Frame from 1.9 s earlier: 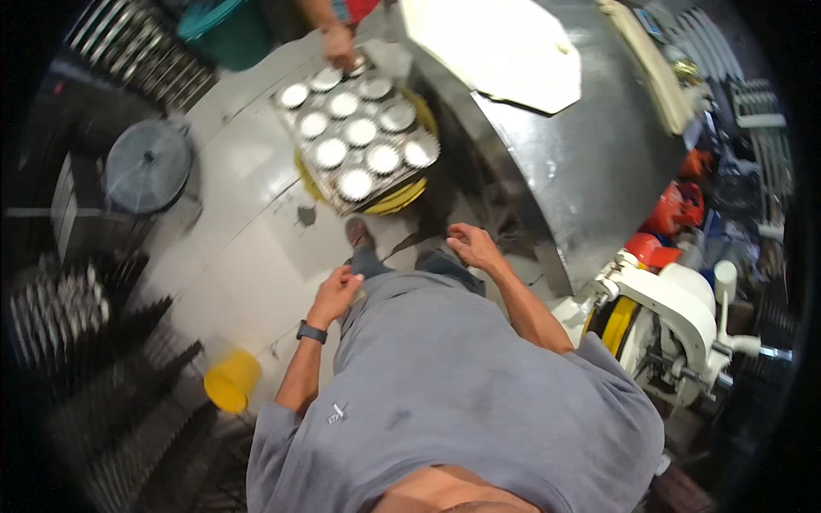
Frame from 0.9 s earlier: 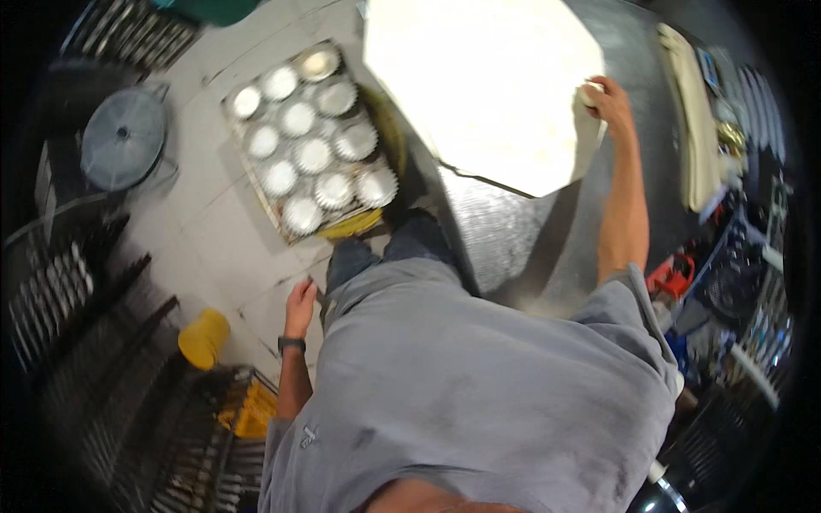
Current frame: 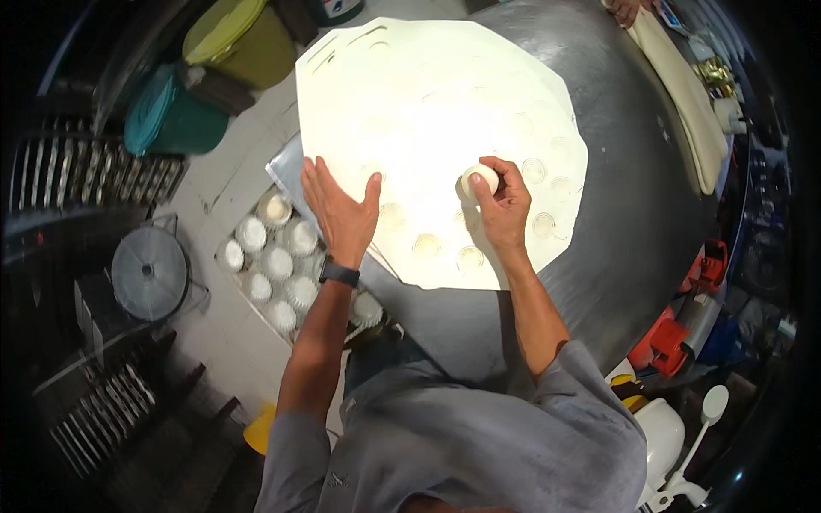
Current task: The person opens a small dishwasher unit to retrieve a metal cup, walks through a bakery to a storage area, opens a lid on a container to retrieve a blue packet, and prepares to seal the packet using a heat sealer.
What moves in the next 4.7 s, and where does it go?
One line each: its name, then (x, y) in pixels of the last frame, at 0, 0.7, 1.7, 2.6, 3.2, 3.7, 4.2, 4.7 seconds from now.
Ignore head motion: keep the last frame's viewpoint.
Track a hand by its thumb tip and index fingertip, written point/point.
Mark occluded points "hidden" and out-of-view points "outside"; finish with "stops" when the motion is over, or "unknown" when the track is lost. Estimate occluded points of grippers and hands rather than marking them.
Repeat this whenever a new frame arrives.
small dough ball: (478, 181) (611, 99) hidden (448, 253) (447, 252) (453, 251) (412, 277) (312, 226)
stack of cream octagonal dough plates: (439, 151) (583, 88) (552, 69) stops
left hand: (375, 181)/(315, 161) (533, 118)/(501, 74) (280, 329)/(266, 318) (320, 367)/(314, 357) (314, 374)/(311, 368) (320, 378)/(318, 373) (329, 389)/(327, 384) (369, 427)/(374, 426)
right hand: (472, 176)/(480, 162) (605, 87)/(604, 85) (443, 241)/(447, 235) (426, 267)/(438, 232) (427, 210)/(437, 198) (422, 206)/(429, 188) (408, 285)/(415, 272) (310, 226)/(311, 215)

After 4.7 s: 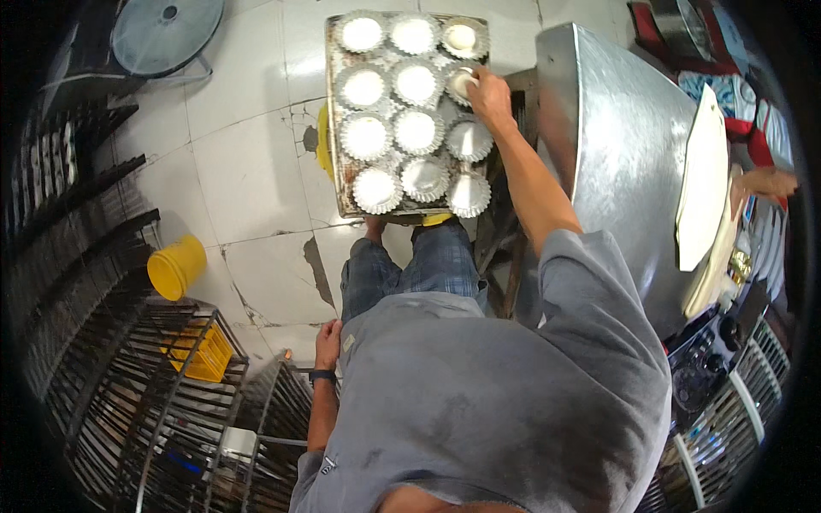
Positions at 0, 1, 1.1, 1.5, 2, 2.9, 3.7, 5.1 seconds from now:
left hand: (338, 321)/(338, 321) (347, 288)/(350, 289) (358, 299)/(360, 296) (347, 325)/(358, 312) (320, 317)/(329, 311) (226, 271)/(239, 268) (167, 132)/(178, 135) outside
right hand: (469, 83)/(474, 76) outside outside (334, 313)/(316, 299) (406, 260)/(409, 241) (292, 193)/(298, 186) (305, 139)/(317, 140) outside

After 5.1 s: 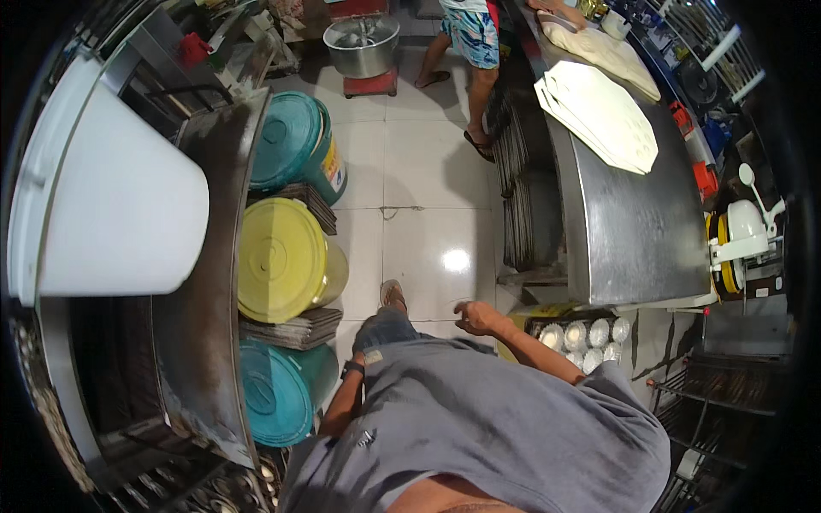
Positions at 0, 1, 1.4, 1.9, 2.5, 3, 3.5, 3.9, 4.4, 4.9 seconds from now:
wire mixer bowl guard: hidden hidden outside outside outside (351, 25) stops
left hand: (364, 344)/(365, 345) (340, 142)/(339, 150) (337, 64)/(333, 69) (303, 46)/(301, 52) outside (339, 50)/(345, 50) (351, 60)/(346, 68) (360, 78)/(359, 88) (360, 63)/(360, 74) (358, 78)/(357, 87)
right hand: (457, 323)/(457, 312) (425, 53)/(425, 53) (406, 57)/(410, 63) outside outside outside outside outside outside outside

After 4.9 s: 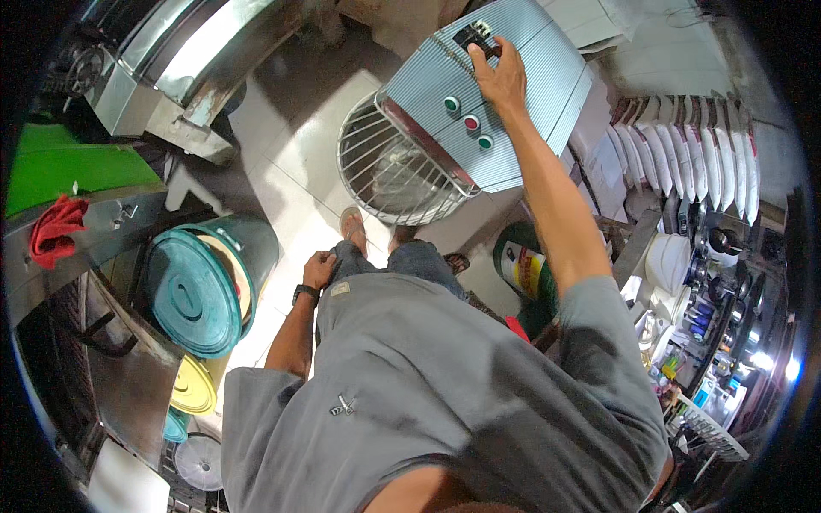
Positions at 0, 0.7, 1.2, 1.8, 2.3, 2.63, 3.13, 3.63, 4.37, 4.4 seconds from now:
black rotary mixer switch: (476, 38) (475, 38) (472, 38) (475, 45) (475, 45) (475, 45) (475, 45) (475, 45) (453, 39) (448, 43)
left hand: (335, 256)/(329, 257) (332, 258)/(328, 257) (336, 259)/(330, 258) (328, 263)/(325, 263) (333, 247)/(329, 246) (336, 252)/(331, 252) (331, 249)/(327, 249) (361, 199)/(359, 192) (450, 31)/(438, 25) (445, 30)/(432, 25)
right hand: (463, 57)/(491, 41) (460, 43)/(483, 25) (467, 32)/(483, 19) (477, 73)/(497, 50) (487, 139)/(517, 97) (487, 139)/(518, 97) (487, 138)/(519, 96) (485, 143)/(519, 100) (542, 203)/(544, 200) (540, 206)/(541, 204)

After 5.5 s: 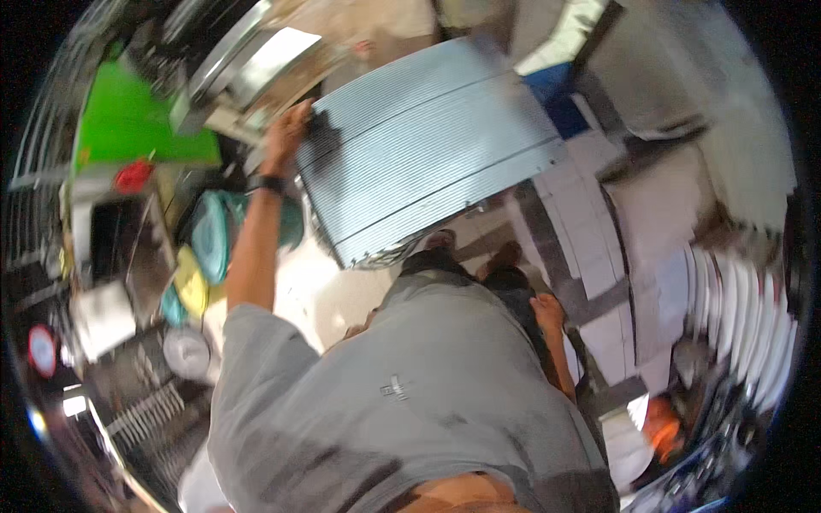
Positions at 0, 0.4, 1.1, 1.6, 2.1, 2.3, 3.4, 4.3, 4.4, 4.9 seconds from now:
black rotary mixer switch: (312, 122) (296, 133) hidden hidden hidden hidden hidden hidden hidden hidden
left hand: (303, 106)/(311, 104) (305, 130)/(294, 123) (645, 162)/(645, 154) (629, 220)/(624, 218) (707, 287)/(703, 283) (713, 336)/(710, 333) (663, 482)/(660, 475) (637, 477)/(637, 469) (635, 484)/(634, 477) (619, 493)/(618, 486)
right hand: (530, 299)/(538, 296) (590, 295)/(594, 299) (620, 298)/(611, 309) (649, 301)/(637, 305) (702, 349)/(696, 349) (671, 361)/(662, 358) (639, 476)/(634, 474) (600, 499)/(594, 498) (601, 501)/(597, 498) outside

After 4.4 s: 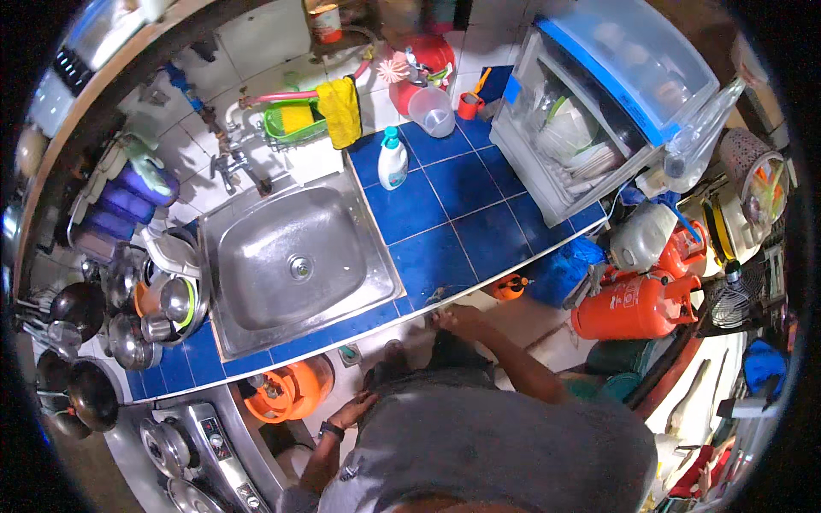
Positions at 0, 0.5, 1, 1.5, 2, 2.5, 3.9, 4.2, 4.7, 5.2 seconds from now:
clear dish cabinet door with blue handle: (564, 139) (564, 139) (562, 128) (564, 138) (546, 139) (548, 198) (599, 253) stops
translucent blue dish cabinet lid: (631, 67) (631, 67) (631, 67) (631, 67) (631, 67) (631, 67) (631, 67) (624, 56) (632, 39) (622, 39)
left hand: (378, 398)/(378, 394) (402, 352)/(400, 355) (408, 327)/(408, 334) (393, 356)/(397, 364) (389, 380)/(398, 386) (376, 373)/(391, 379) (436, 300)/(435, 292) (528, 257)/(537, 237) (634, 91)/(626, 66) (645, 90)/(648, 79)
right hand: (439, 324)/(443, 319) (508, 121)/(513, 107) (493, 83)/(514, 72) (481, 98)/(503, 95) (458, 144)/(467, 131) (475, 258)/(475, 247) (646, 258)/(649, 254) (661, 128)/(670, 91) (669, 87)/(692, 67) (661, 81)/(682, 60)

